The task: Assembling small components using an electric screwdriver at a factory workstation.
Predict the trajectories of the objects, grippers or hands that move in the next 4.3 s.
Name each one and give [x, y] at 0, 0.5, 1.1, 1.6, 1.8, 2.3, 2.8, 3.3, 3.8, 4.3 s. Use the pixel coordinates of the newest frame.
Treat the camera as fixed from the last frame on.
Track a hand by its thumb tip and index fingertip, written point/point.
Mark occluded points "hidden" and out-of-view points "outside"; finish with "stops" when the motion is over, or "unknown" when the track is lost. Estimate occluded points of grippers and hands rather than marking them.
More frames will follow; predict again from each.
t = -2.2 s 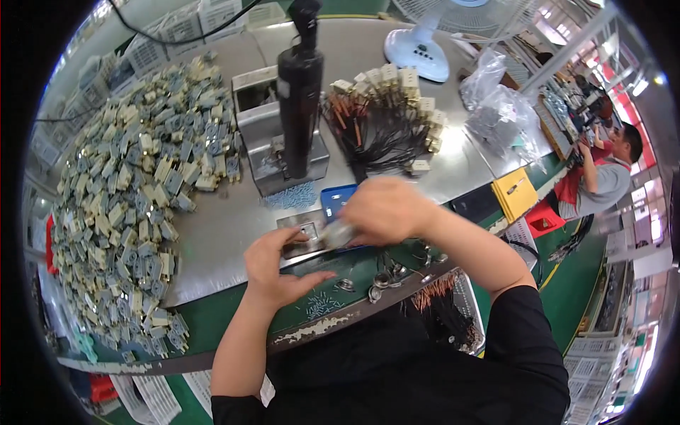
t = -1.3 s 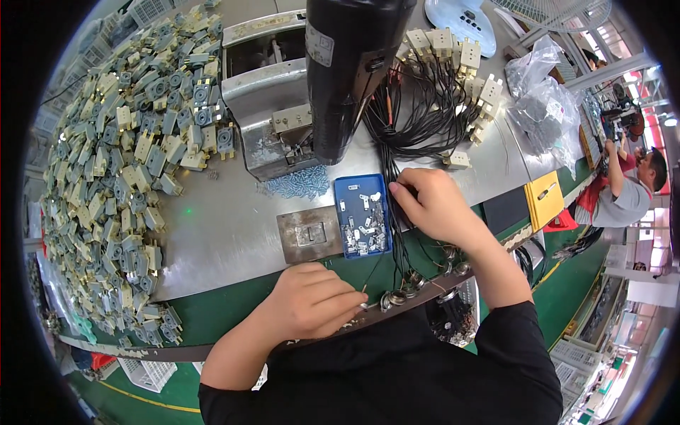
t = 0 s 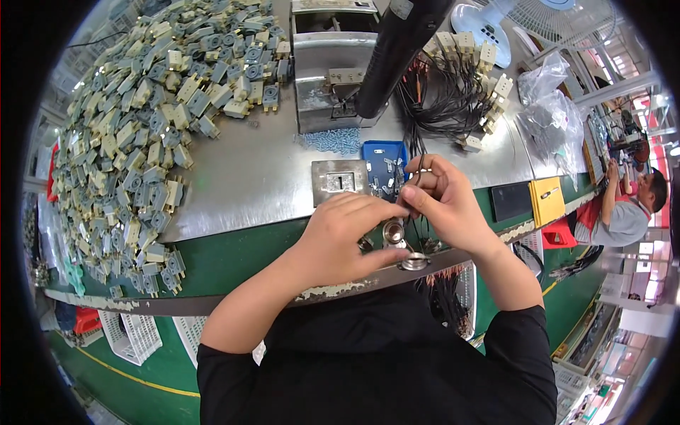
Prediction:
round metal sensor cap with black lead: [394, 231] [400, 204] [395, 200] [388, 196] [360, 199] [309, 173] [323, 162] [331, 171] [328, 185] [330, 178]
round metal sensor cap with black lead: [364, 245] [386, 242] [364, 246] stops
left hand: [395, 254]/[401, 215] [390, 263]/[390, 232] [385, 248]/[404, 199] [396, 248]/[381, 157] [348, 200]/[348, 165] [295, 173]/[314, 176] [325, 179]/[338, 161] [328, 186]/[351, 171] [345, 223]/[322, 184] [321, 183]/[325, 173]
right hand: [402, 187]/[404, 169] [438, 165]/[441, 148] [426, 151]/[421, 115] [406, 136]/[381, 102] [381, 167]/[381, 147] [354, 183]/[345, 171] [364, 179]/[355, 168] [363, 179]/[362, 175] [354, 188]/[360, 181] [357, 183]/[350, 162]

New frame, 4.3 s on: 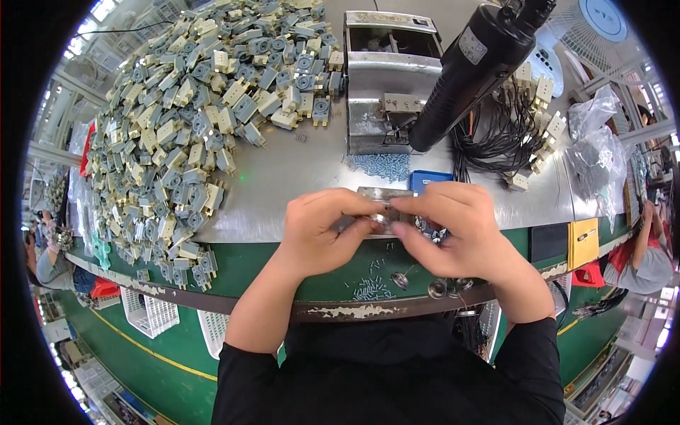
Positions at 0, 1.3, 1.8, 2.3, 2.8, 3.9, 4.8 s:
round metal sensor cap with black lead: [379, 221] [383, 230] [399, 262] [399, 262] [399, 262] [399, 262] [397, 250]
grey and cream switch housing: hidden hidden hidden [287, 147] [356, 177] [385, 210] [385, 210]
left hand: [367, 213]/[373, 206] [391, 232]/[394, 215] [270, 147]/[256, 123] [285, 152]/[281, 138] [350, 187]/[350, 153] [347, 180]/[350, 163] [333, 160]/[332, 155]
right hand: [404, 221]/[401, 202] [418, 226]/[392, 206] [440, 217]/[438, 193] [436, 212]/[433, 199] [435, 214]/[438, 205] [445, 223]/[430, 217] [444, 241]/[433, 238]

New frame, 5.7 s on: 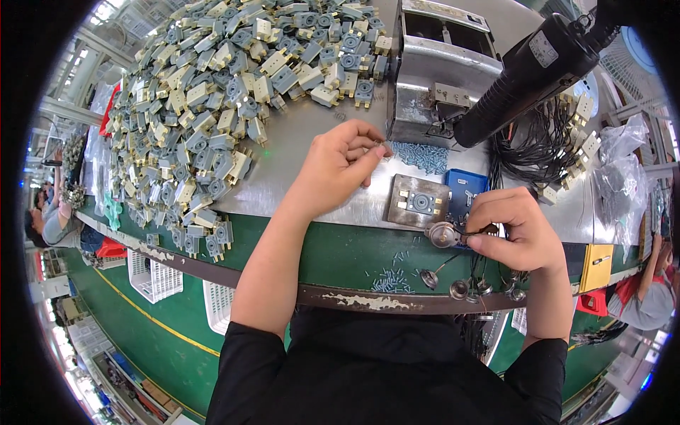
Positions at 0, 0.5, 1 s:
round metal sensor cap with black lead: [443, 235] [467, 179] [447, 183]
left hand: [381, 151]/[380, 143] [417, 211]/[419, 197] [418, 214]/[421, 193]
right hand: [475, 245]/[475, 237] [487, 195]/[478, 196] [465, 199]/[459, 190]

